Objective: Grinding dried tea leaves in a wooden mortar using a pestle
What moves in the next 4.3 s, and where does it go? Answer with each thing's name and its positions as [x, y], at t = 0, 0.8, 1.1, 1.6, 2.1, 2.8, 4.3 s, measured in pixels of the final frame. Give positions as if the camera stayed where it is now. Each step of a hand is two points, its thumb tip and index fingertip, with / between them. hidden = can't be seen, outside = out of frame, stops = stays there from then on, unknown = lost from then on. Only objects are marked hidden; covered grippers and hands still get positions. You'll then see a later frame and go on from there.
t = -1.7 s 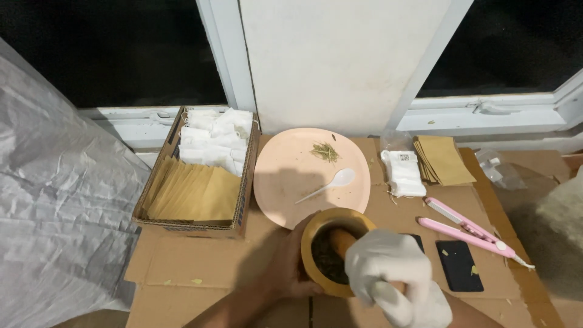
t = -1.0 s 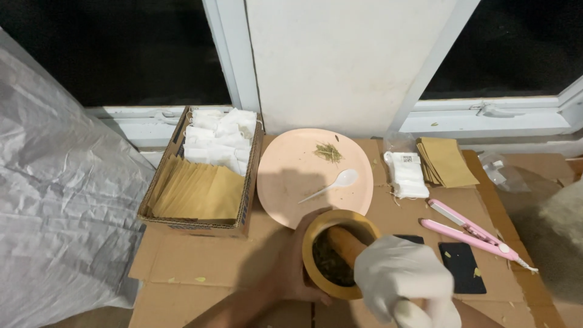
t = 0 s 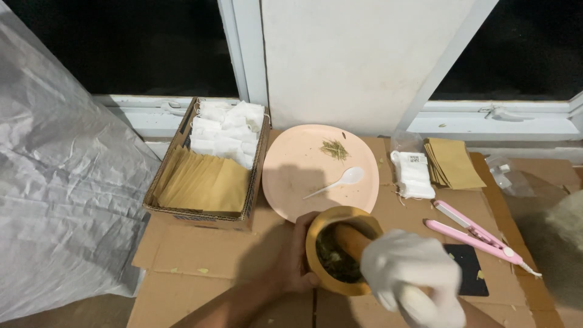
wooden pestle: [370, 256] [370, 251] [371, 255] [369, 253] [366, 253] [367, 253] [357, 255]
left hand: [319, 278]/[325, 215] [343, 295]/[338, 209] [347, 302]/[356, 218] [343, 298]/[341, 211] [346, 292]/[339, 214] [342, 295]/[330, 208] [341, 295]/[327, 207]
right hand: [382, 272]/[394, 303] [363, 249]/[391, 286] [369, 262]/[393, 298] [376, 259]/[383, 290] [362, 261]/[386, 293] [366, 256]/[385, 290] [363, 254]/[380, 289]

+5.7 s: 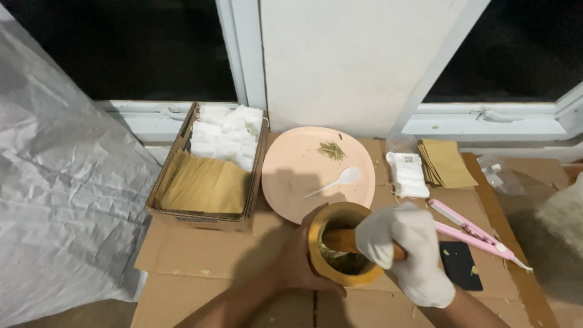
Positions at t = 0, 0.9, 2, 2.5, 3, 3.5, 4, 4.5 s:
wooden pestle: [362, 244] [363, 250] [341, 261] [341, 261] [341, 261] [331, 261] [352, 234] [352, 234]
left hand: [340, 296]/[331, 205] [346, 288]/[336, 211] [347, 277]/[336, 204] [346, 278]/[334, 205] [344, 253]/[334, 229] [355, 279]/[351, 232] [341, 289]/[334, 209] [343, 290]/[339, 210]
right hand: [392, 221]/[392, 264] [343, 241]/[349, 263] unknown

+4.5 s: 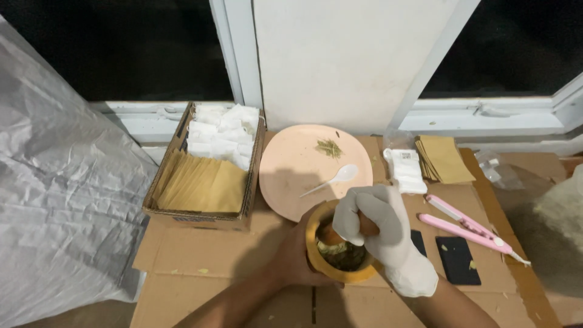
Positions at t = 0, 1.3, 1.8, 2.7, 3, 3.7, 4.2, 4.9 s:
wooden pestle: [351, 229] [356, 237] [357, 235] [357, 243] [358, 231] [363, 243] [355, 237] [361, 234]
right hand: [353, 203]/[360, 236] [346, 229]/[356, 254] [347, 222]/[357, 250] [338, 233]/[352, 256] [358, 216]/[369, 246] [350, 230]/[367, 255] [349, 225]/[369, 252] [353, 220]/[370, 246]

